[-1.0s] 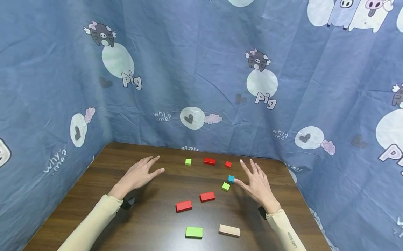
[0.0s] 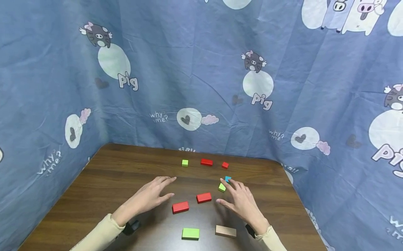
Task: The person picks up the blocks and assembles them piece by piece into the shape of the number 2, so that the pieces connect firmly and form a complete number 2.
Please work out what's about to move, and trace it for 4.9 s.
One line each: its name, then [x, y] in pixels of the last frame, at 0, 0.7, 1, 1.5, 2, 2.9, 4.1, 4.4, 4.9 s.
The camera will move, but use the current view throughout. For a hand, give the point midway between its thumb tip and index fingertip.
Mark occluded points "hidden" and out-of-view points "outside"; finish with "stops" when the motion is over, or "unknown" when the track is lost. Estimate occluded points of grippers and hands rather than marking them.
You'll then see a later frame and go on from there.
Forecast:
green rectangular block: [191, 234] [191, 234] [191, 234] [191, 233] [191, 232] [192, 231] [192, 224] [190, 224] [188, 224]
left hand: [169, 185] [174, 214] [177, 225] [179, 230] [180, 232] [183, 230] [182, 223] stops
right hand: [213, 189] [198, 214] [193, 224] [192, 229] [193, 232] [193, 231] [193, 224] [191, 223] [189, 224]

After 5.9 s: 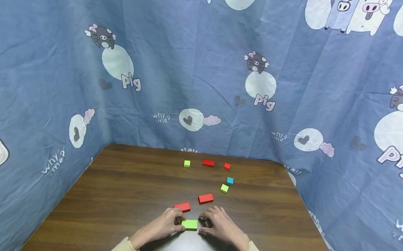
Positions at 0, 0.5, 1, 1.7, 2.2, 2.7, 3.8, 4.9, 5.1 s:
tan wooden rectangular block: [231, 232] [231, 232] [231, 232] [227, 230] [228, 227] [224, 225] [212, 223] [207, 224] [207, 224]
right hand: [194, 223] [208, 223] [219, 228] [221, 230] [222, 226] [219, 224] [206, 222] [201, 223] [200, 224]

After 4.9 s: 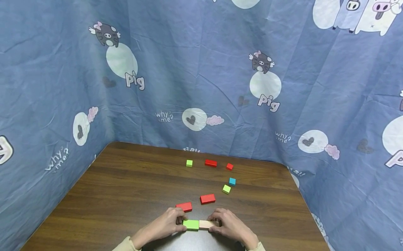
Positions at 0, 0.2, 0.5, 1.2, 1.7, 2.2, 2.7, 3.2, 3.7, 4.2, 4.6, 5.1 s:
left hand: [182, 223] [182, 223] [183, 223] [182, 224] [182, 217] [178, 202] [178, 205] [179, 207] [180, 206] [182, 205] stops
right hand: [202, 224] [202, 224] [194, 224] [190, 224] stops

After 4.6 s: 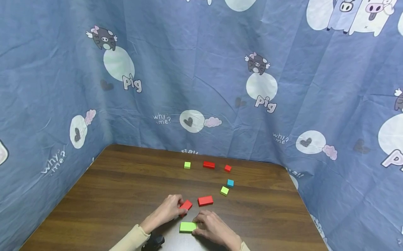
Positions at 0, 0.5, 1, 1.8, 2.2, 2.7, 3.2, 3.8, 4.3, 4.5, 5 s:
right hand: [188, 226] [188, 227] [188, 227] [188, 227] [187, 228] [187, 224] [196, 213] [207, 199] [206, 196] stops

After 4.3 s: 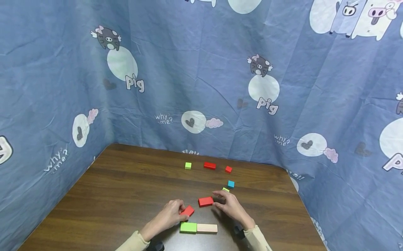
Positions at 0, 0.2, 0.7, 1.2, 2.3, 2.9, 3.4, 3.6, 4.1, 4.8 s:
red rectangular block: [206, 202] [206, 202] [206, 202] [206, 201] [201, 201] [198, 202] stops
right hand: [207, 197] [206, 197] [204, 198] [204, 198] [199, 197] [197, 198] unknown

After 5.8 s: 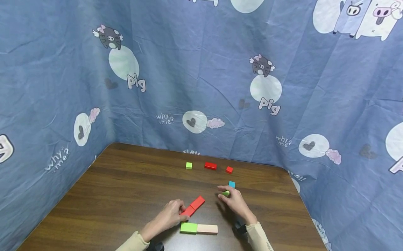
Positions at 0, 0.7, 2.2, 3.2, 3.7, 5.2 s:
small green cube: [226, 193] [226, 192] [225, 193] [217, 193] [213, 194] [206, 195]
right hand: [212, 190] [220, 189] [219, 192] [212, 193] [208, 194] [201, 195]

